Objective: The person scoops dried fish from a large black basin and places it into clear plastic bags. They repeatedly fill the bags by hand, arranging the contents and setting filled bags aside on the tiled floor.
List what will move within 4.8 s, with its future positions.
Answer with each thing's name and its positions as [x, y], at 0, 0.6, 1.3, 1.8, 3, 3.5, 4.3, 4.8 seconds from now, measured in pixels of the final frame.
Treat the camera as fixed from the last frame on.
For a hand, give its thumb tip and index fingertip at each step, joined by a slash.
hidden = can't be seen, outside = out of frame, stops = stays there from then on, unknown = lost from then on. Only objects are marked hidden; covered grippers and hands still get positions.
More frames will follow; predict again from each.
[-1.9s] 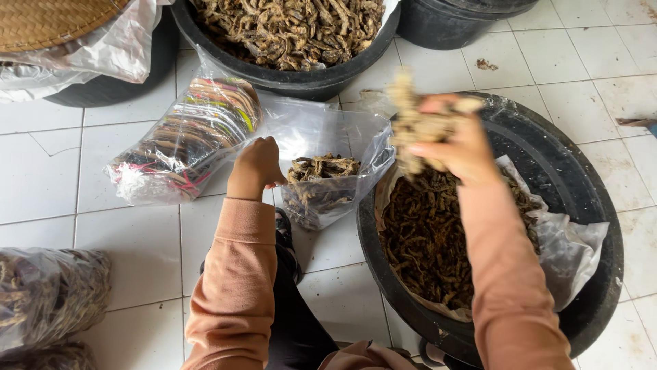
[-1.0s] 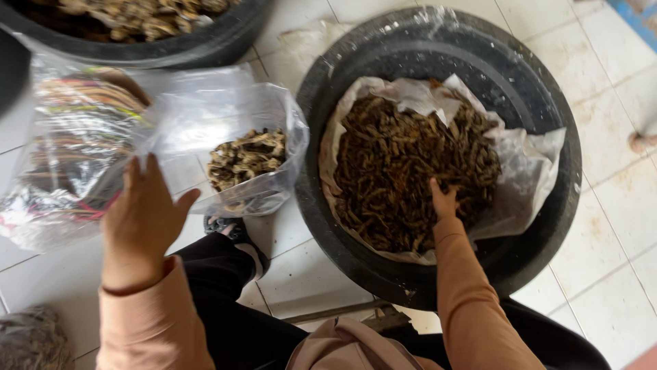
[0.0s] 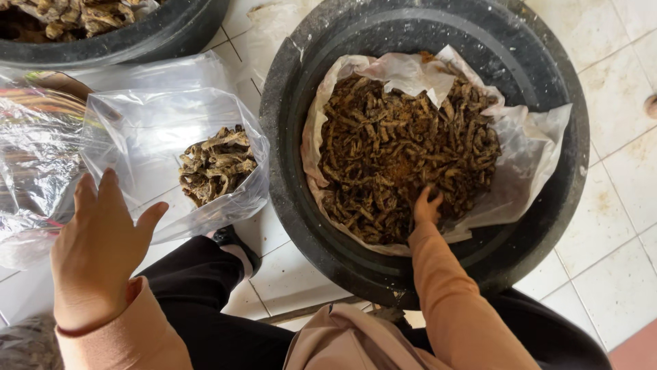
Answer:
left hand: [164, 207]/[101, 173] [166, 203]/[107, 167] [160, 202]/[102, 170] [163, 201]/[106, 169] [191, 220]/[107, 153] [186, 221]/[106, 156] [146, 208]/[100, 156] [153, 209]/[113, 157]
right hand: [428, 186]/[442, 195] [328, 226]/[344, 181] [337, 207]/[347, 167] [340, 198]/[349, 167] [251, 65]/[231, 17] [169, 161]/[135, 121] [370, 99]/[395, 85] [329, 143]/[347, 125]

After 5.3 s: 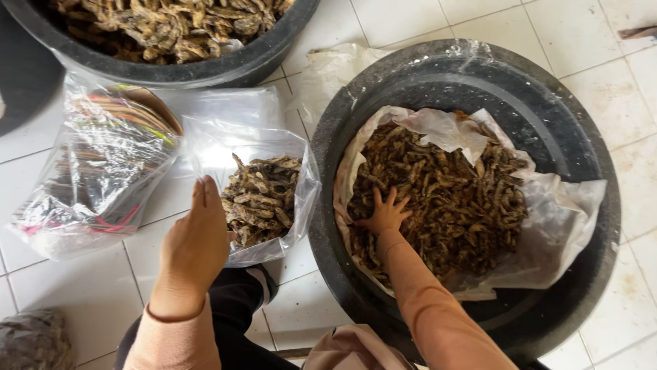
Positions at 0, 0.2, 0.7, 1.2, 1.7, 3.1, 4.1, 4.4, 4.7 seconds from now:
clear plastic bag of dried fish: [261, 199] [261, 199] [261, 199] [261, 199] [261, 199] [261, 199] [260, 225] [232, 243] [261, 220]
handful of dried fish: hidden hidden hidden hidden [420, 201] [262, 165] hidden hidden hidden
left hand: [229, 235]/[203, 181] [233, 234]/[204, 182] [234, 236]/[207, 183] [235, 231]/[204, 179] [243, 218]/[214, 171] [244, 221]/[191, 169] [189, 187]/[195, 199] [154, 250]/[159, 279] [220, 225]/[221, 222]
right hand: [356, 226]/[378, 187] [370, 214]/[378, 179] [380, 213]/[379, 184] [385, 209]/[380, 186] [405, 213]/[427, 195] [278, 179]/[273, 133] [308, 177]/[315, 190] [344, 177]/[351, 197] [309, 151]/[320, 167]

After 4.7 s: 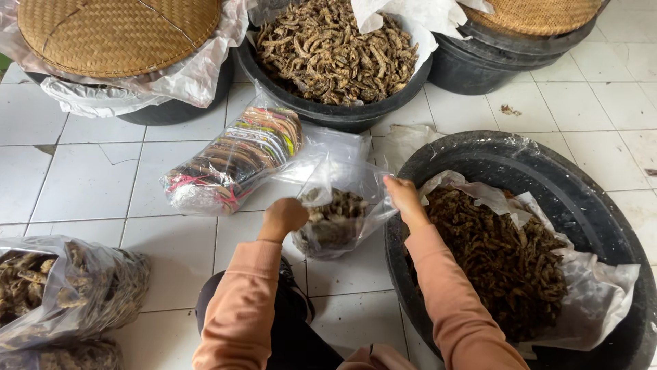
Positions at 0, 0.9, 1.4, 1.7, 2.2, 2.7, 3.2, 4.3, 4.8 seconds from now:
clear plastic bag of dried fish: [333, 213] [339, 194] stops
left hand: [301, 207]/[298, 208] [393, 223]/[379, 214] [393, 215]/[384, 206] [389, 215]/[379, 207] [391, 216]/[378, 210] [397, 217]/[387, 208] [394, 212]/[382, 206] [385, 235]/[373, 197] [400, 242]/[395, 225]
right hand: [385, 173]/[390, 187] [438, 254]/[441, 256] [413, 209]/[425, 200] [413, 260]/[420, 261] [390, 257]/[394, 240] [402, 270]/[396, 236] [443, 305]/[436, 290] [437, 290]/[446, 262] [438, 286]/[449, 260]

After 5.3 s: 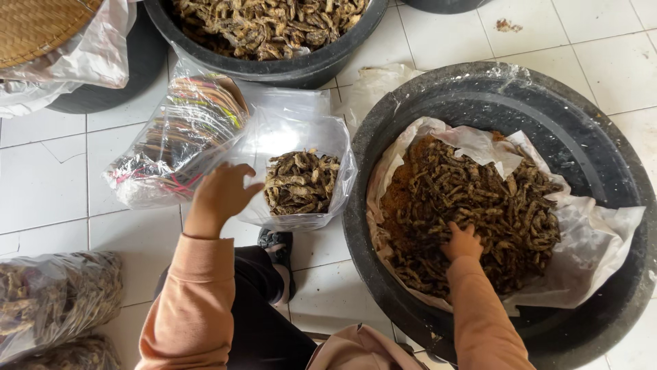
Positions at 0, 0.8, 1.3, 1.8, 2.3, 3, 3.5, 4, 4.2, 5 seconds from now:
handful of dried fish: hidden [557, 184] [299, 135] hidden hidden hidden hidden hidden hidden hidden
handful of dried fish: hidden hidden hidden hidden hidden hidden [418, 230] [449, 164] [314, 133] hidden
left hand: [260, 185]/[251, 171] [256, 187]/[250, 164] [244, 175]/[245, 163] [245, 192]/[239, 153] [250, 192]/[245, 153] [254, 193]/[248, 154] [254, 189]/[249, 153] [249, 186]/[242, 155] [245, 183]/[240, 150] [244, 189]/[234, 146]
right hand: [442, 247]/[450, 221] [536, 196]/[538, 177] [300, 161]/[293, 135] [411, 142]/[415, 115] [423, 208]/[454, 202] [407, 229]/[430, 200] [415, 238]/[426, 216] [459, 180]/[464, 151] [315, 146]/[306, 119] [424, 266]/[462, 239]

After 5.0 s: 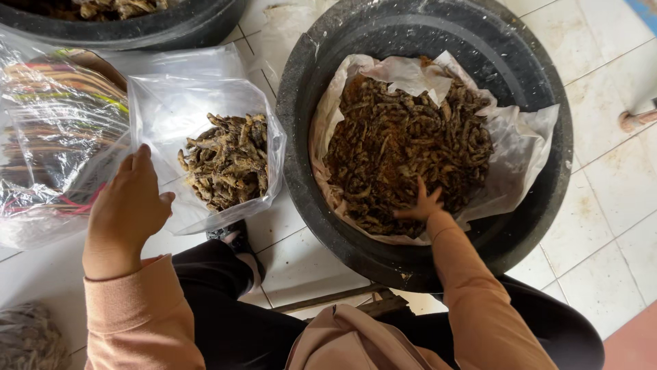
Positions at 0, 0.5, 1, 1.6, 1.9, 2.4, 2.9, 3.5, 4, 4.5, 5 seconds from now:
handful of dried fish: hidden hidden [407, 196] [472, 123] [238, 102] hidden hidden hidden hidden hidden hidden
left hand: [173, 195]/[142, 147] [187, 191]/[159, 142] [186, 191]/[157, 143] [179, 188]/[148, 147] [153, 190]/[141, 148] [153, 190]/[138, 144] [167, 194]/[140, 144] [173, 197]/[144, 144] [176, 199]/[146, 151] [173, 199]/[140, 148] [174, 196]/[139, 145]
right hand: [392, 212]/[421, 175] [383, 213]/[416, 183] [403, 207]/[415, 183] [457, 140]/[456, 117] [236, 141]/[239, 106] [308, 125]/[300, 80] [384, 231]/[352, 221] [407, 193]/[390, 182] [403, 235]/[380, 235] [399, 233]/[379, 228] [416, 191]/[425, 161]

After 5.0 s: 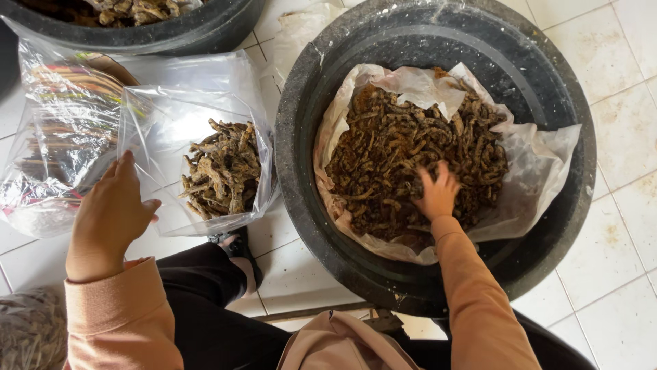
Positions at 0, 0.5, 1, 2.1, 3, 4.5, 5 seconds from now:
handful of dried fish: hidden hidden hidden [194, 138] [197, 164] hidden hidden
left hand: [158, 203]/[124, 152] [173, 207]/[118, 159] [171, 204]/[128, 155] [156, 193]/[131, 143] [151, 201]/[125, 153] [154, 176]/[99, 137] [158, 182]/[108, 145]
right hand: [416, 199]/[426, 169] [405, 209]/[421, 174] [411, 212]/[423, 185] [190, 142]/[170, 84] [216, 175]/[204, 155] [358, 163]/[395, 164] [346, 181]/[350, 146]

